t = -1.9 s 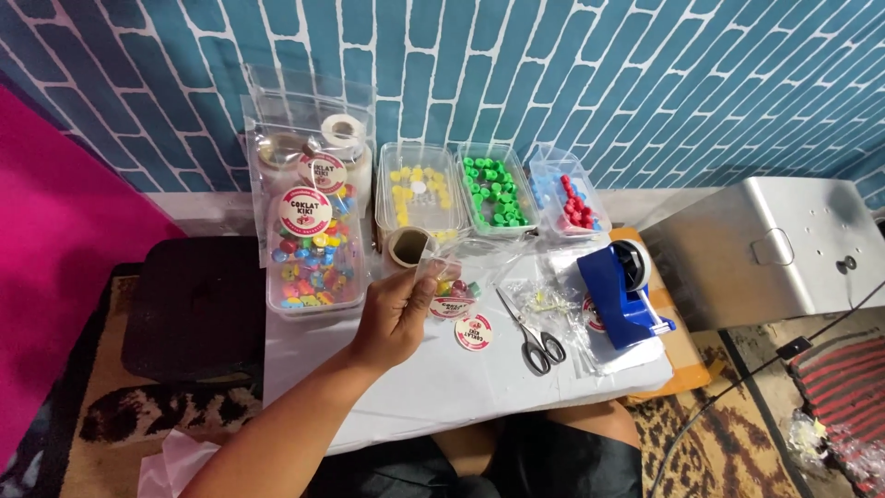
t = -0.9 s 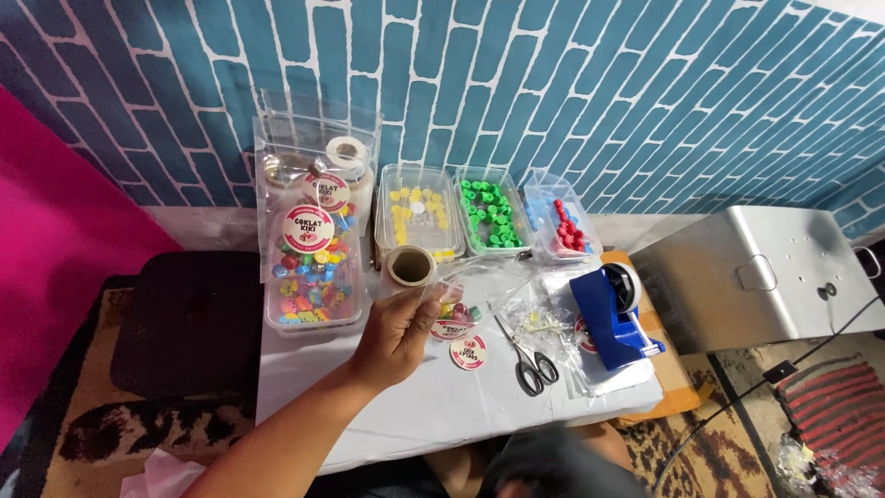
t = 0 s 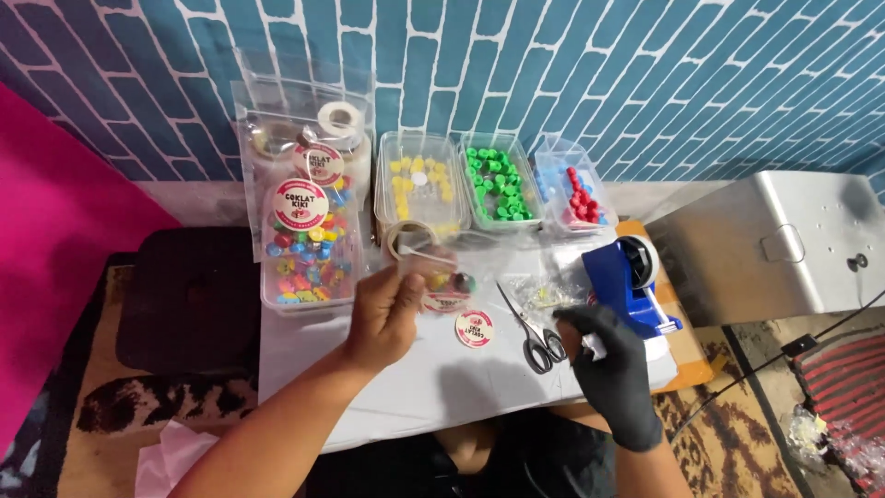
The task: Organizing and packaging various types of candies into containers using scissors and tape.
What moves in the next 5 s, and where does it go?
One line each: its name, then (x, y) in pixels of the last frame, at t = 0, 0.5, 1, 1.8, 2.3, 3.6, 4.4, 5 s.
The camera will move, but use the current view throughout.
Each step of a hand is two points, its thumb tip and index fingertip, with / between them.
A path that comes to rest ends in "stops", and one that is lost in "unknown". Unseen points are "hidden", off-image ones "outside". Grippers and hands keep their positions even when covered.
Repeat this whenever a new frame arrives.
clear labeled zip bag of mixed candies: (445, 281) (444, 276) (441, 275) (464, 338) (475, 348) (496, 344) (485, 346) (492, 348)
left hand: (416, 280)/(438, 276) (405, 273)/(426, 289) (405, 276)/(424, 295) (424, 317)/(453, 304) (444, 319)/(453, 311) (491, 329)/(487, 330) (475, 329)/(476, 326) (475, 327)/(480, 321)
right hand: (565, 330)/(557, 321) (497, 442)/(509, 433) outside (510, 339)/(508, 300) (507, 333)/(505, 328) (512, 327)/(510, 331) (498, 335)/(501, 315) (529, 322)/(514, 321)

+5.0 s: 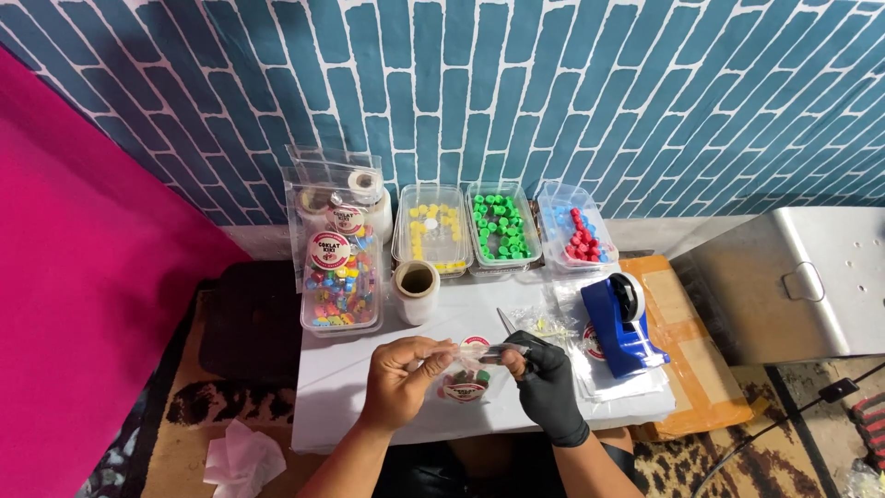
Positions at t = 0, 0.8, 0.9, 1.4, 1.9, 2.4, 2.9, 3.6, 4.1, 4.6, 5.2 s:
clear labeled zip bag of mixed candies: (467, 373) (487, 363) (495, 367) (454, 383) (460, 378) (472, 362) (479, 358) stops
left hand: (450, 354)/(457, 350) (469, 394)/(464, 367) (460, 394)/(458, 374) (421, 375)/(409, 343) (479, 402)/(465, 354) (445, 357)/(450, 340) (447, 345)/(456, 333) (455, 333)/(462, 333) (452, 326)/(459, 331) (449, 333)/(456, 341) (458, 328)/(462, 340)
right hand: (502, 354)/(493, 352) (529, 340)/(527, 336) (542, 334)/(537, 329) (505, 401)/(503, 405) (499, 380)/(497, 357) (506, 360)/(501, 347) (515, 357)/(511, 344) (523, 340)/(519, 343) (525, 331)/(524, 334) (515, 334)/(516, 339) (507, 340)/(514, 348)

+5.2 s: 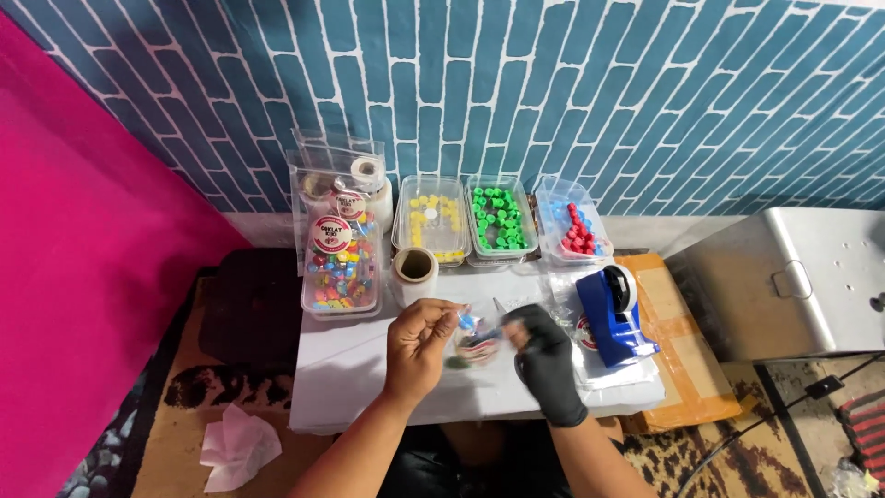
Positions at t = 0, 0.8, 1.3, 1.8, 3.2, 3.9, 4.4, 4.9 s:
clear labeled zip bag of mixed candies: (477, 342) (474, 357) (468, 383) (481, 353) (469, 358) stops
left hand: (453, 309)/(456, 321) (467, 351)/(478, 349) (473, 367)/(482, 372) (454, 374)/(438, 333) (441, 342)/(442, 344) (450, 333)/(447, 345) (440, 346)/(439, 356) (446, 341)/(441, 355)
right hand: (499, 324)/(506, 331) (499, 344)/(494, 345) (522, 375)/(515, 345) (503, 357)/(499, 350) (500, 350)/(497, 343) (511, 339)/(510, 346) (514, 340)/(505, 348) (516, 338)/(506, 335)

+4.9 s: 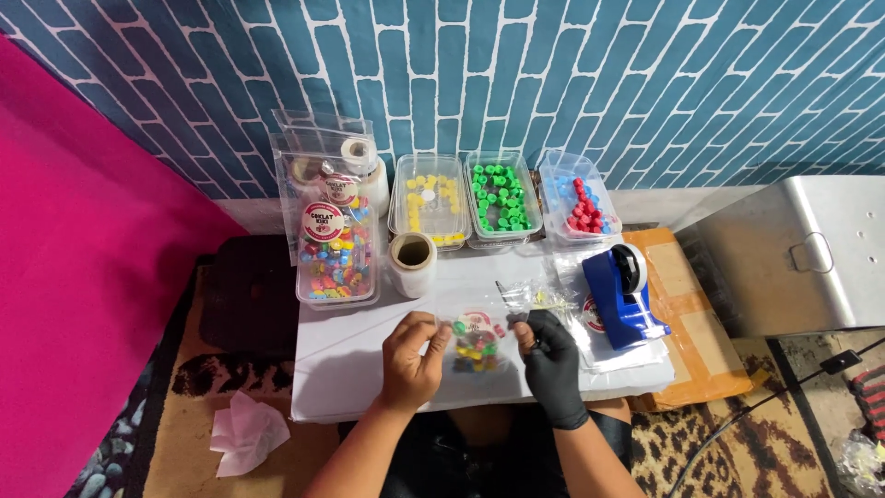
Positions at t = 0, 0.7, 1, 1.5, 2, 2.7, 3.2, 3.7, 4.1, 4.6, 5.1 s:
clear labeled zip bag of mixed candies: (477, 347) (477, 346) (471, 345) (486, 345) (305, 233) (314, 221) (330, 222) (323, 239) stops
left hand: (447, 330)/(442, 344) (486, 363)/(473, 328) (474, 352)/(455, 346) (466, 366)/(450, 327) (296, 255)/(292, 251) (298, 225)/(306, 228) (315, 234)/(308, 221) (320, 263)/(305, 240) (322, 258)/(300, 231) (320, 259)/(294, 231) (458, 378)/(450, 365)
right hand: (520, 325)/(510, 322) (523, 311)/(517, 319) (519, 331)/(534, 307) (492, 365)/(494, 336) (475, 370)/(485, 328) (475, 370)/(485, 332) (470, 375)/(479, 337) (468, 378)/(476, 341) (467, 378)/(475, 342) (467, 378)/(475, 341) (538, 339)/(552, 287)

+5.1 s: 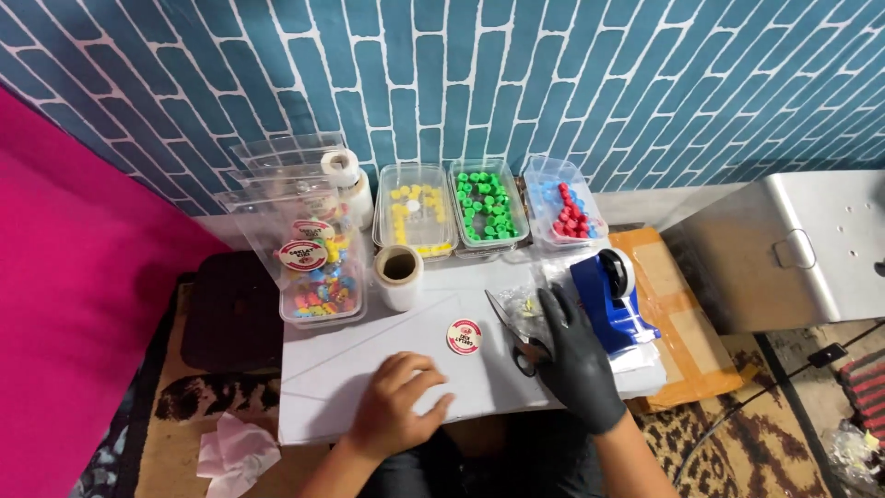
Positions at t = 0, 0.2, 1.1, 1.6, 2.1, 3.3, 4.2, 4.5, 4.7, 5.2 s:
black-handled scissors: (514, 339) (514, 339) (514, 339) (509, 321) (497, 299) stops
clump of clear plastic and paper scraps: (528, 306) (541, 294) (462, 375) hidden hidden hidden hidden hidden hidden (571, 348)
left hand: (447, 392)/(439, 379) (467, 381)/(461, 369) (453, 334)/(494, 355) (373, 318)/(398, 353) (394, 329)/(404, 363) (402, 332)/(408, 366) (470, 359)/(478, 342) (434, 362)/(487, 386) (428, 375)/(501, 373) (422, 373)/(426, 362)
right hand: (528, 346)/(540, 293) (515, 321)/(507, 292) (461, 392)/(455, 355) (524, 368)/(518, 317) (548, 322)/(526, 297) (511, 423)/(493, 411) (465, 421)/(466, 357) (473, 395)/(461, 373) (567, 341)/(550, 376) (584, 347)/(563, 319)

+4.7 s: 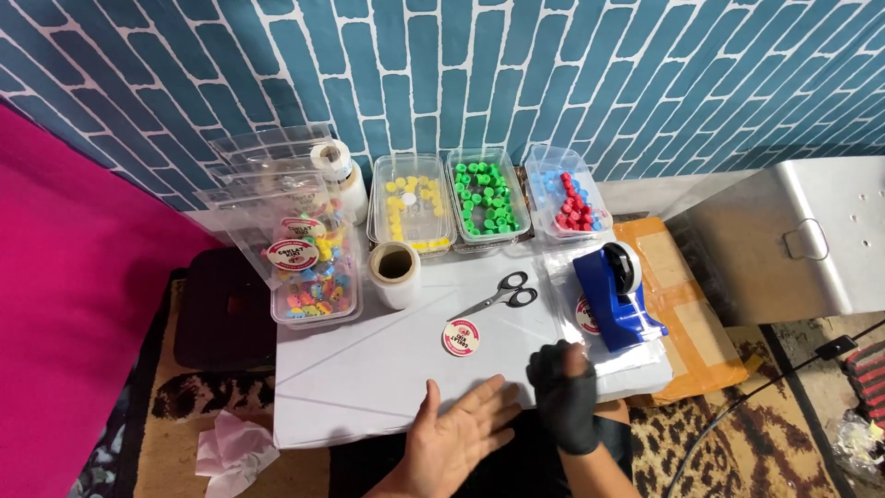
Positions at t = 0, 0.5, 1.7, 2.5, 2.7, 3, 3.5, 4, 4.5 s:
round red and white sticker: (460, 338) (460, 338) (460, 338) (468, 334) (477, 307) (465, 300) stops
clump of clear plastic and paper scraps: hidden (574, 349) (541, 330) stops
clear container of green candies: (485, 198) (485, 198) (485, 198) (485, 198) (485, 198) (485, 198) (483, 193) (493, 210) (473, 352)
left hand: (426, 380)/(502, 376) (420, 377)/(424, 365) (430, 380)/(423, 369) (460, 345)/(465, 346) (469, 323)/(472, 317) (453, 327)/(469, 308) (459, 333)/(468, 325) (469, 334)/(467, 315) (447, 356)/(460, 340)
right hand: (572, 343)/(553, 379) (589, 349)/(566, 319) (559, 332)/(558, 318) (608, 328)/(646, 307) (609, 330)/(650, 306) (597, 322)/(647, 296) (504, 239)/(492, 231) (526, 264)/(516, 250) (492, 397)/(489, 385)

